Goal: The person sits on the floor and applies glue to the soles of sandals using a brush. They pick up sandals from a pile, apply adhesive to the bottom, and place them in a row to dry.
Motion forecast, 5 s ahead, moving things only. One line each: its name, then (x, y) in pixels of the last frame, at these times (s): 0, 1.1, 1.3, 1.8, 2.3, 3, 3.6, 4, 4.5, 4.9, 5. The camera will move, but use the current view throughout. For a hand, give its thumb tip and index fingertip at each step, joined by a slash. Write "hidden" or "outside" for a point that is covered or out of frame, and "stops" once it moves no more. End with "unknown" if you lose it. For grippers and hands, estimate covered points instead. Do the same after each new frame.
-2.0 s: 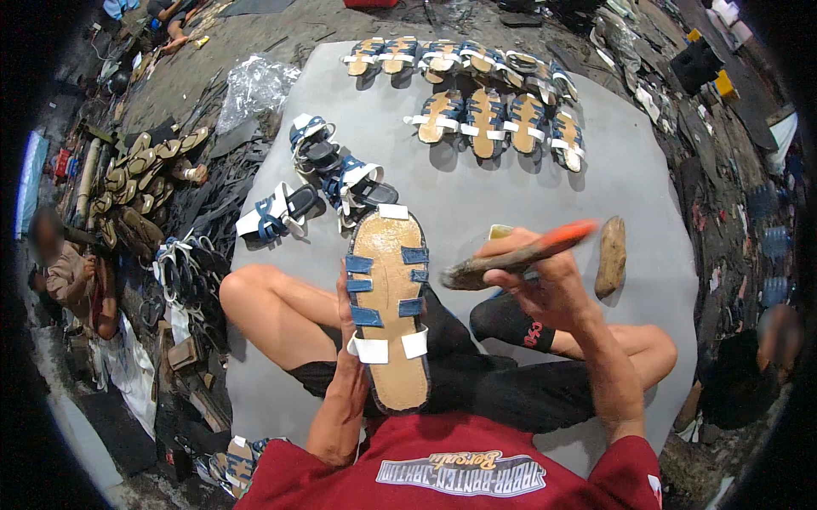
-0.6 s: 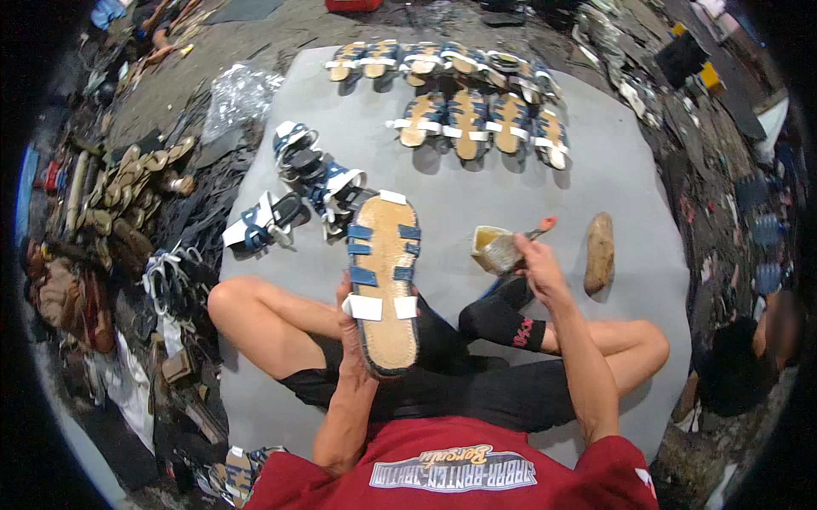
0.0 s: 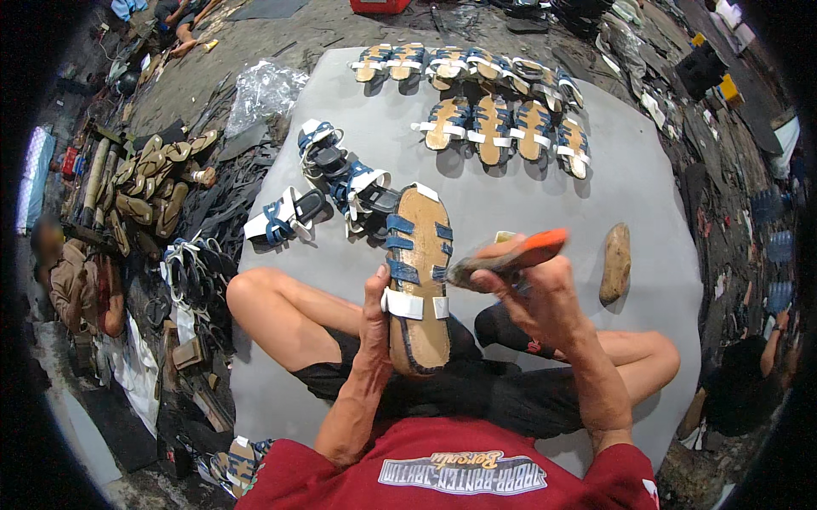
blue and white sandal: (417, 278) (427, 294) (431, 295) (400, 286) (382, 260) (408, 265) (402, 259) (394, 271) (386, 269) (364, 254) (376, 248)
orange-handled glue brush: (508, 259) (492, 220) (515, 204) (488, 230) (480, 289) (463, 266) (479, 271) (491, 287) (510, 244) (501, 283) (496, 258)
left hand: (382, 264)/(425, 262) (385, 287)/(422, 278) (386, 289)/(426, 281) (358, 283)/(401, 271) (339, 256)/(386, 245) (366, 265)/(395, 264) (357, 256)/(398, 248) (349, 260)/(398, 252) (348, 268)/(379, 244) (323, 254)/(350, 229) (326, 251)/(352, 227)
right hand: (473, 283)/(477, 261) (454, 245)/(452, 224) (465, 233)/(464, 212) (460, 246)/(457, 231) (454, 306)/(447, 294) (430, 295)/(428, 278) (448, 293)/(444, 281) (471, 303)/(468, 287) (481, 266)/(477, 256) (484, 296)/(476, 293) (474, 277)/(465, 268)

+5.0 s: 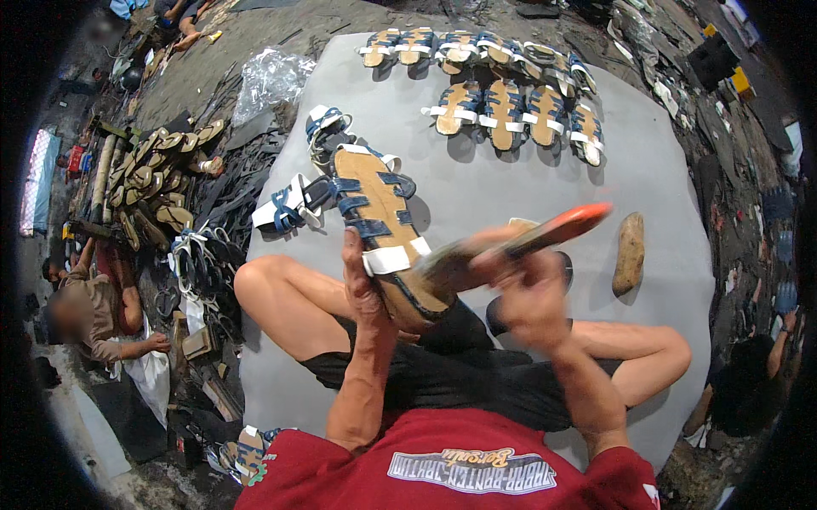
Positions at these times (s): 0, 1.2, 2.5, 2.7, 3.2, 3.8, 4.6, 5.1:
blue and white sandal: (386, 236) (380, 231) (390, 109) (413, 112) (412, 104) stops
blue and white sandal: (290, 205) (290, 205) (290, 205) (290, 205) (290, 205) (298, 202) (303, 235) (395, 242)
orange-handled glue brush: (511, 247) (556, 232) stops
wooden shoe last: hidden (390, 292) (479, 287) (478, 288) (495, 272) (476, 258) (451, 228) (451, 228)
left hand: (334, 239)/(361, 214) (342, 235)/(362, 218) (368, 98)/(373, 97) (393, 102)/(396, 100) (377, 92)/(378, 95) (292, 194)/(288, 230) (268, 244)/(283, 223) (327, 229)/(381, 197)
right hand: (487, 267)/(478, 257) (555, 224)/(568, 237) (504, 317)/(508, 298) (501, 316)/(506, 301) (544, 287)/(523, 286) (530, 270)/(464, 273) (485, 247)/(492, 241) (624, 248)/(640, 245)

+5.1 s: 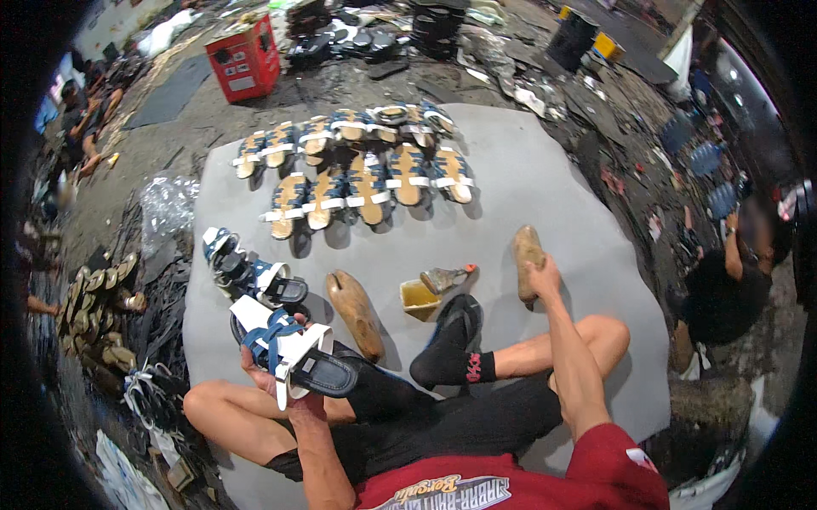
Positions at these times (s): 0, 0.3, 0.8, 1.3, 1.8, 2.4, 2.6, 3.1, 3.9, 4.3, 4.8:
blue and white sandal: (291, 348) (261, 331) (235, 374) (248, 386) (237, 387) (239, 383) (253, 375) (311, 378) (324, 369) (321, 374) (345, 374)
wooden shoe last: (529, 261) (478, 273) (318, 394) (313, 409) (299, 403) (293, 399) (328, 377) hidden hidden hidden hidden
left hand: (238, 350)/(272, 310) (213, 342)/(246, 290) (254, 383)/(284, 346) (262, 388)/(279, 364) (255, 382)/(272, 365) (256, 375)/(269, 355) (266, 378)/(276, 353) (266, 384)/(290, 348) (284, 364)/(321, 340) (278, 366)/(320, 346) (303, 359)/(345, 341)
right hand: (527, 261)/(543, 250) (497, 304)/(496, 271) (315, 414)/(312, 360) (303, 407)/(287, 377) (300, 408)/(275, 379) (282, 376)/(275, 334) (339, 390)/(330, 355) (424, 335)/(417, 348) (437, 275)/(440, 273) (428, 287)/(427, 281) (462, 244)/(446, 260)

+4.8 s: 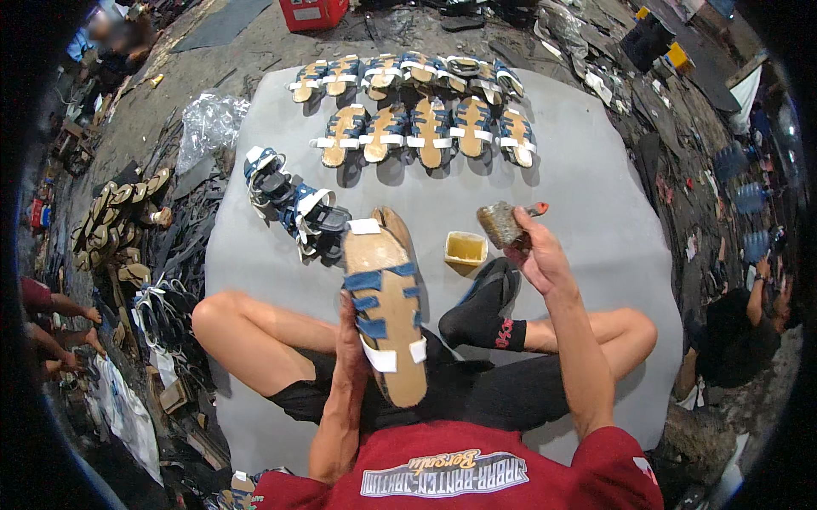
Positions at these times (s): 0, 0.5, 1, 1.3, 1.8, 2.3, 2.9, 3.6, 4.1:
blue and white sandal: (386, 312) (421, 321) (404, 317) (405, 319) (386, 322) (385, 329) (403, 342) (366, 325) (383, 322)
orange-handled glue brush: (512, 219) (513, 249) (485, 252) (493, 246) (512, 214) (520, 232) (422, 264) (473, 252) (447, 273)
wooden shoe last: hidden (398, 271) (375, 275) hidden hidden hidden hidden hidden hidden
left hand: (338, 290)/(385, 279) (395, 311)/(409, 284) (381, 319)/(391, 283) (377, 326)/(388, 284) (348, 339)/(379, 301) (354, 320)/(393, 303) (371, 301)/(409, 301) (320, 299)/(373, 286) (336, 300)/(372, 291)
right hand: (524, 205)/(504, 217) (458, 254)/(465, 237) (448, 261)/(446, 244) (443, 256)/(447, 238) (465, 218)/(468, 218) (468, 240)/(468, 231) (404, 285)/(400, 268) (436, 285)/(432, 271) (413, 292)/(409, 272)

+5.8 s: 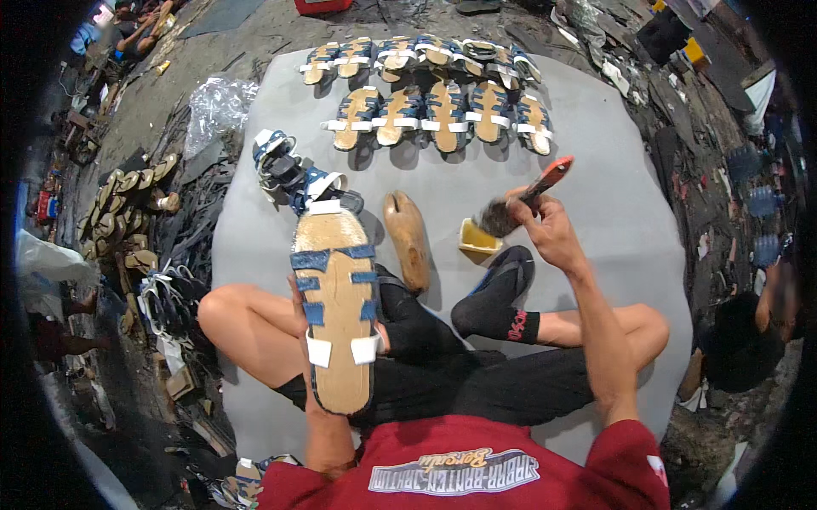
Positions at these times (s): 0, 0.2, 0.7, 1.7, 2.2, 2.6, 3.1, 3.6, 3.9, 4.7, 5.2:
blue and white sandal: (336, 306) (350, 297) (346, 276) (406, 280) (390, 269) (382, 273) (347, 277) (377, 267) (363, 263) (340, 262) (303, 253)
orange-handled glue brush: (523, 198) (500, 216) (517, 225) (469, 226) (459, 258) (444, 271) (487, 225) (462, 244) (475, 255) (456, 275) (478, 289)
left hand: (302, 299)/(329, 268) (303, 294)/(352, 274) (304, 284)/(348, 262) (365, 276)/(393, 254) (337, 273)/(371, 252) (328, 281)/(373, 258) (310, 285)/(359, 268) (315, 273)/(362, 257) (319, 275)/(354, 249) (289, 280)/(332, 250) (273, 282)/(287, 252)
right hand: (494, 219)/(492, 218) (489, 220)/(495, 220) (498, 230)/(505, 238) (431, 258)/(428, 240) (422, 280)/(421, 263) (409, 300)/(404, 274) (454, 255)/(452, 232) (414, 281)/(406, 256) (415, 298)/(410, 272) (427, 298)/(421, 280) (438, 304)/(429, 284)

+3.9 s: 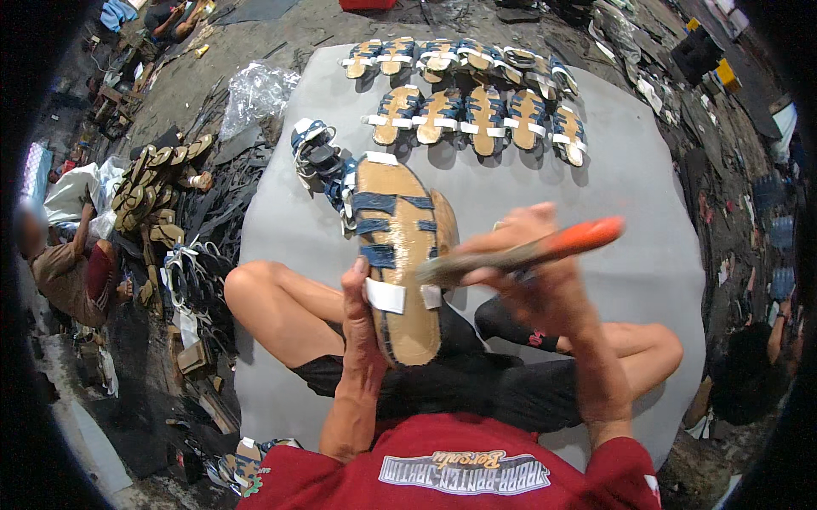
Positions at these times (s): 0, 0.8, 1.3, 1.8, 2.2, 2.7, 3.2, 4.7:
blue and white sandal: (397, 259) (374, 255) (337, 243) (349, 243) (359, 249) (398, 246) (434, 267) (346, 125)
orange-handled glue brush: (517, 255) (495, 274) (518, 286) (573, 202) (542, 235) stops
wooden shoe last: hidden hidden hidden hidden hidden (414, 289) (429, 304) (496, 277)
left hand: (359, 260)/(395, 240) (327, 263)/(372, 240) (311, 264)/(327, 237) (311, 258)/(335, 231) (328, 252)/(356, 231) (380, 256)/(391, 238) (384, 256)/(405, 239) (321, 102)/(322, 96)
right hand: (456, 291)/(452, 265) (464, 294)/(461, 275) (478, 298)/(470, 278) (579, 198)/(571, 203) (541, 227)/(554, 235) (426, 299)/(435, 263) (447, 311)/(488, 253) (517, 303)/(539, 283)

